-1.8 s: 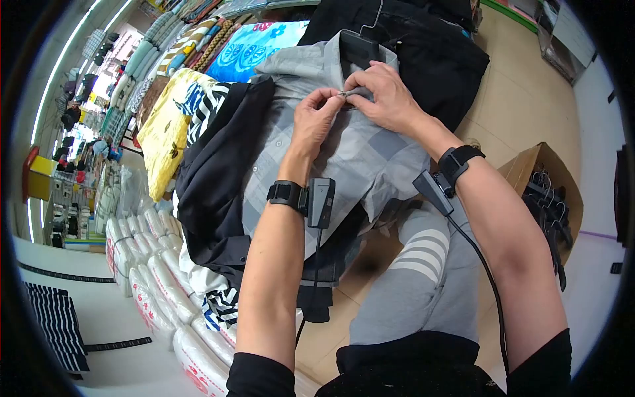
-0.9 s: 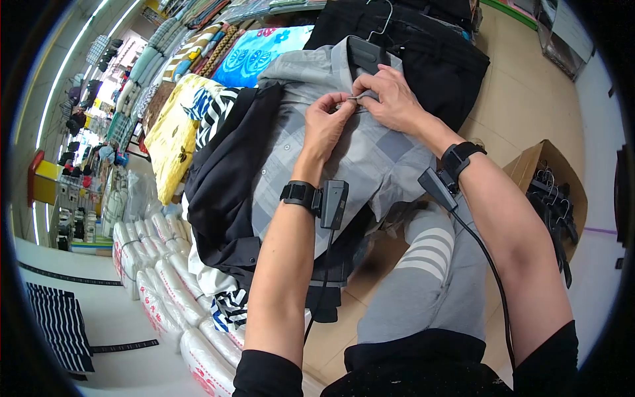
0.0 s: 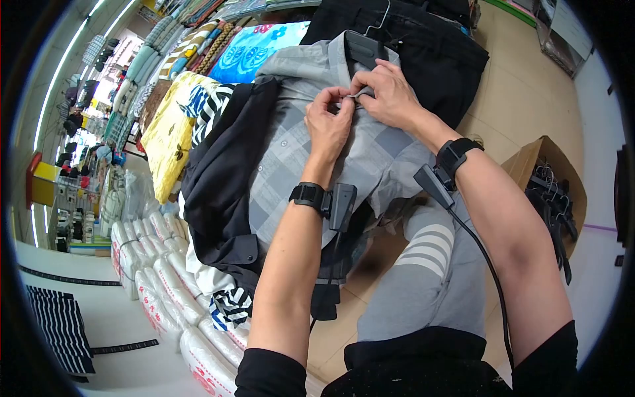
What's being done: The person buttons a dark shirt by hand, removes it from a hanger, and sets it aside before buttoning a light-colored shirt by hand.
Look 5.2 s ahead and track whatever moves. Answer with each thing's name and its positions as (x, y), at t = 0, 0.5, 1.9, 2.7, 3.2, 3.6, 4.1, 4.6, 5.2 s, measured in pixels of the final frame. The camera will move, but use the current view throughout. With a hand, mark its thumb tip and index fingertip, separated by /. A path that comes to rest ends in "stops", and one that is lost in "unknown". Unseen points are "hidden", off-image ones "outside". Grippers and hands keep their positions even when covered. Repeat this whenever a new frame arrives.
gray checked shirt: (347, 145) (350, 146) (349, 143) (339, 147) (334, 151) (337, 151) (340, 148) (342, 151) (345, 151)
left hand: (348, 98)/(345, 93) (352, 103)/(347, 96) (337, 109)/(329, 94) (330, 110)/(325, 106) (328, 116)/(324, 113) (327, 118)/(323, 115) (330, 114)/(325, 111) stops
right hand: (360, 93)/(357, 90) (362, 94)/(357, 89) (357, 101)/(354, 93) (359, 101)/(354, 99) (343, 109)/(338, 96) (335, 115)/(333, 108) stops

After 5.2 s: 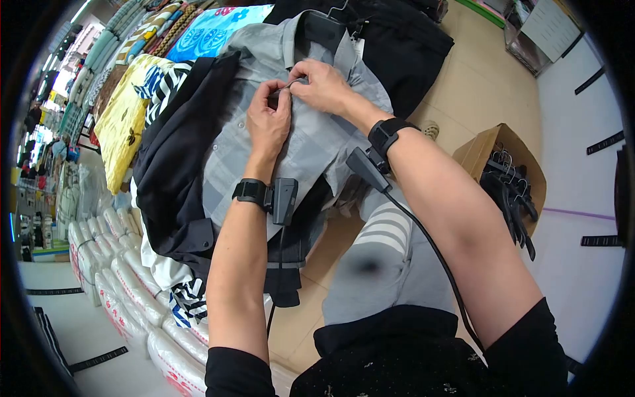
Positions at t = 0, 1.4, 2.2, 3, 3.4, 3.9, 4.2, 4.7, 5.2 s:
right hand: (291, 88)/(294, 80) (298, 88)/(296, 84) (296, 90)/(296, 85) (295, 89)/(294, 85) (294, 90)/(293, 85) (296, 88)/(294, 83) (297, 90)/(295, 81) (297, 87)/(299, 83) (300, 93)/(307, 91)

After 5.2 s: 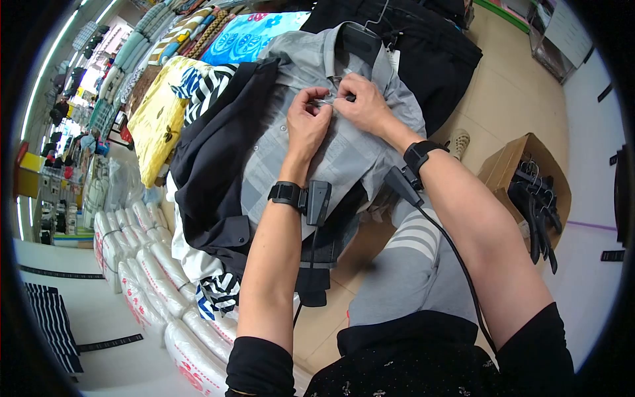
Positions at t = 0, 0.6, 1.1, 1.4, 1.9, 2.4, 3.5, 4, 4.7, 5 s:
gray checked shirt: (335, 133) (328, 133) (327, 134) (326, 134) (324, 144) (325, 142) stops
left hand: (328, 105)/(326, 92) (293, 124)/(286, 116) (305, 109)/(300, 105) (300, 110)/(297, 107) stops
right hand: (339, 100)/(346, 98) (335, 99)/(346, 102) (335, 98)/(346, 102) (331, 98)/(343, 99) (302, 115)/(295, 104) (306, 110)/(308, 105) (309, 109)/(310, 105) (308, 108)/(309, 104) (308, 112)/(308, 106) (311, 113)/(310, 108)

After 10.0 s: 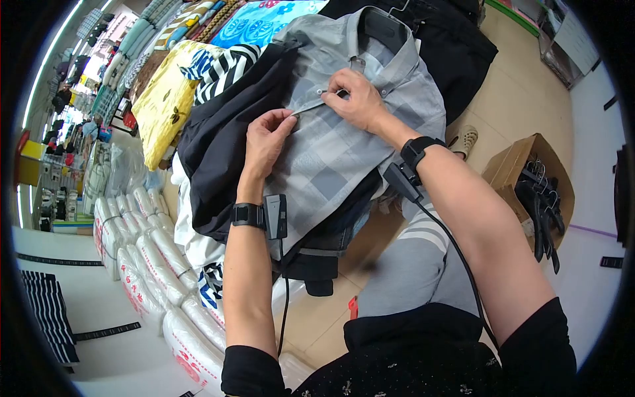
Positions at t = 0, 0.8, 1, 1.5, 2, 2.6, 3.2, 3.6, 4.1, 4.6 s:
gray checked shirt: (343, 129) (344, 133) (346, 130) (346, 129) (348, 127) (349, 125) (349, 126) (350, 125) (349, 125) (331, 133)
dark charcoal shirt: (226, 127) (226, 127) (226, 127) (226, 127) (226, 127) (226, 127) (226, 127) (226, 127) (226, 127) (216, 119)
left hand: (295, 118)/(294, 116) (297, 121)/(297, 120) (297, 122)/(293, 122) (298, 121)/(297, 118) (297, 118)/(295, 118) (297, 116)/(291, 115) (296, 119)/(296, 117) (301, 121)/(298, 113) (281, 152)/(273, 133) (237, 168)/(213, 145)
right hand: (325, 96)/(335, 95) (304, 119)/(302, 113) (303, 119)/(303, 114) (304, 115)/(305, 109) (303, 116)/(305, 110) (304, 114)/(304, 108) (305, 119)/(305, 113) (307, 118)/(308, 114) (310, 121)/(312, 117) (311, 123)/(318, 122)

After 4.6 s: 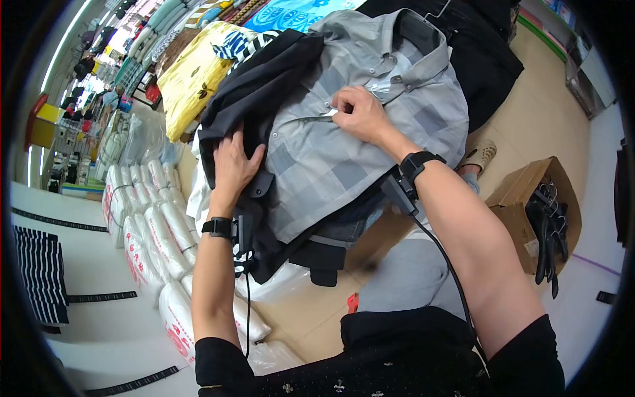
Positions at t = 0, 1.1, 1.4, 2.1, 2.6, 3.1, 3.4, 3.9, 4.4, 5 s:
gray checked shirt: (357, 125) (345, 126) (342, 128) (341, 127) (341, 130) (346, 126) (348, 125) (351, 124) stops
dark charcoal shirt: (246, 97) (228, 105) (227, 115) stops
left hand: (261, 147)/(240, 122) (246, 142)/(240, 127) (297, 123)/(297, 113) (294, 125)/(291, 122) (297, 120)/(297, 122) (297, 119)/(299, 121) (296, 119)/(299, 122) (298, 122)/(297, 122) (300, 124)/(298, 123) (279, 145)/(277, 136)
right hand: (339, 113)/(347, 113) (339, 113)/(346, 113) (338, 114)/(346, 114) (336, 114)/(342, 112) (327, 118)/(328, 101) (304, 124)/(304, 115) (303, 124)/(305, 116) (306, 125)/(308, 119) (307, 125)/(311, 120) (309, 127)/(316, 126)

